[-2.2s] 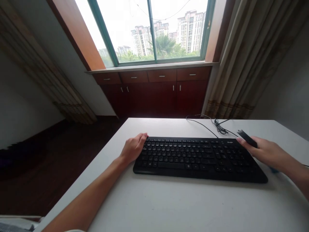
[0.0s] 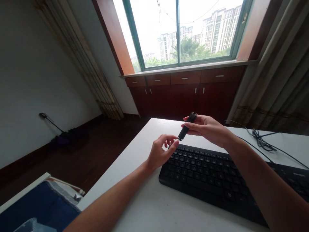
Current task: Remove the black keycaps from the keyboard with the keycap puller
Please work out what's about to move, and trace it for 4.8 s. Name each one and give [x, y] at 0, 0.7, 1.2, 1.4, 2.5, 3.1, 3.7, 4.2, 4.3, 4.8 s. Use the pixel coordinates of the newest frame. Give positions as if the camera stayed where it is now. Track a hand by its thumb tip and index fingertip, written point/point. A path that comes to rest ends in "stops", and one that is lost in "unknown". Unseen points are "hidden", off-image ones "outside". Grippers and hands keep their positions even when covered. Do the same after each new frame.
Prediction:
black keycap puller: [187, 126] [190, 124] [190, 125] [187, 126] [188, 127] [184, 127] [191, 124] [184, 121] [180, 124] [180, 127]
left hand: [177, 142]/[177, 140] [181, 149]/[179, 140] [180, 147]/[179, 140] [180, 147]/[177, 136] [177, 142]/[178, 139] [176, 140]/[176, 136] [172, 142]/[171, 148] [173, 144]/[173, 147] [172, 145]/[173, 148] [171, 152]/[174, 148]
right hand: [184, 123]/[184, 121] [192, 120]/[187, 116] [192, 121]/[187, 116] [186, 123]/[185, 120] [172, 137]/[177, 131] [173, 129]/[171, 131] [178, 122]/[180, 134] [173, 114]/[183, 128] [169, 116]/[179, 127] [169, 122]/[172, 129]

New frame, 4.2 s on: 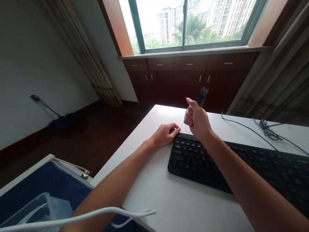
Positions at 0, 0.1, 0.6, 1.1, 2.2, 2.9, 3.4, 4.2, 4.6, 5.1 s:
black keycap puller: [199, 106] [193, 109] [193, 113] [194, 114] [188, 118] [189, 119] [197, 117] [205, 113] [198, 112] [197, 111]
left hand: [181, 130]/[180, 133] [181, 131]/[180, 134] [180, 138]/[182, 134] [180, 138]/[182, 136] [172, 127]/[178, 125] [185, 126]/[186, 119] [175, 120]/[184, 121] [172, 123]/[172, 120] [174, 126]/[174, 121] [175, 126]/[173, 122]
right hand: [187, 98]/[197, 113] [181, 101]/[191, 113] [181, 107]/[183, 115] [183, 107]/[192, 117] [176, 113]/[184, 127] [181, 115]/[182, 127] [187, 111]/[189, 125] [193, 109]/[199, 118] [185, 110]/[190, 120] [185, 110]/[189, 119]

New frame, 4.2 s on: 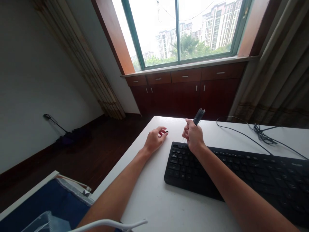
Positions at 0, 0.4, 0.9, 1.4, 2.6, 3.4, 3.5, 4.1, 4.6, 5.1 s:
black keycap puller: [196, 122] [189, 122] [188, 121] [186, 124] [188, 125] [180, 125] [179, 125] [188, 125] [184, 126] [182, 127]
left hand: [169, 133]/[168, 129] [171, 136]/[171, 131] [171, 135]/[169, 132] [175, 138]/[175, 140] [172, 137]/[178, 135] [170, 137]/[177, 137] [170, 137]/[177, 137] [171, 143]/[179, 146] [171, 140]/[178, 145] [179, 152]/[181, 130]
right hand: [185, 119]/[191, 127] [177, 120]/[183, 130] [177, 120]/[181, 129] [175, 119]/[183, 131] [179, 119]/[184, 130] [172, 120]/[178, 131] [171, 122]/[177, 133] [179, 118]/[185, 129] [175, 121]/[181, 131] [174, 124]/[178, 136]

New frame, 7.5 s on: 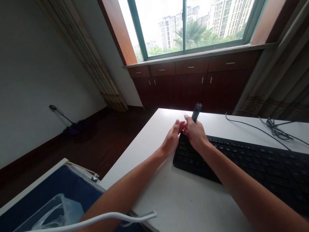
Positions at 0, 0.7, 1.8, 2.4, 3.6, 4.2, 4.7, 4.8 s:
black keycap puller: [194, 117] [191, 117] [191, 117] [192, 117] [182, 120] [188, 121] [198, 117] [204, 115]
left hand: [177, 120]/[189, 122] [176, 120]/[189, 122] [176, 120]/[185, 124] [177, 120]/[184, 122] [185, 125]/[184, 119] [184, 124]/[187, 121] [174, 118]/[187, 123] [182, 125]/[186, 126]

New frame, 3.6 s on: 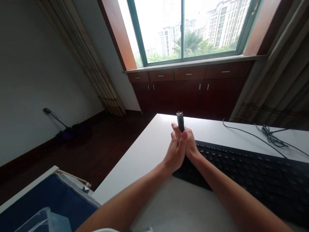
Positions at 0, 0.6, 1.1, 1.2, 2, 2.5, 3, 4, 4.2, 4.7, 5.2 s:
black keycap puller: [182, 126] [188, 128] [197, 124] [203, 122] [209, 120] [203, 118] [195, 122] [192, 126] [198, 126] [194, 128] [188, 128]
left hand: [185, 132]/[183, 126] [183, 131]/[186, 128] [173, 124]/[186, 130] [181, 131]/[185, 133] [171, 132]/[171, 127] [178, 134]/[178, 131] [182, 145]/[184, 146] [183, 140]/[184, 146] [184, 140]/[184, 146] [182, 138]/[182, 143] [187, 135]/[190, 132]
right hand: [173, 125]/[179, 136] [179, 125]/[183, 137] [186, 119]/[189, 132] [192, 116]/[195, 130] [197, 116]/[202, 126] [191, 115]/[195, 126] [186, 119]/[188, 125] [184, 120]/[186, 132] [189, 118]/[191, 129] [186, 123]/[189, 136] [180, 128]/[184, 140]

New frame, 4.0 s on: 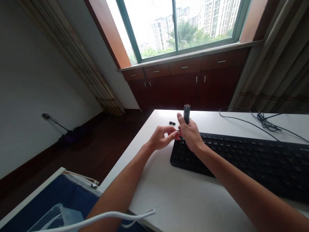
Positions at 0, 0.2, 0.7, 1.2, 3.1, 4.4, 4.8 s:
black keycap puller: [186, 118] [193, 118] [189, 119] [183, 121] [188, 118] [205, 115] [205, 116]
left hand: [179, 133]/[180, 138] [180, 132]/[180, 138] [178, 130]/[178, 136] [182, 127]/[186, 124] [173, 121]/[181, 120] [184, 141]/[183, 130] [179, 133]/[178, 133]
right hand: [179, 113]/[181, 124] [184, 111]/[187, 121] [180, 116]/[184, 128] [175, 121]/[180, 132] [178, 117]/[182, 126] [194, 111]/[197, 123] [195, 111]/[198, 122]

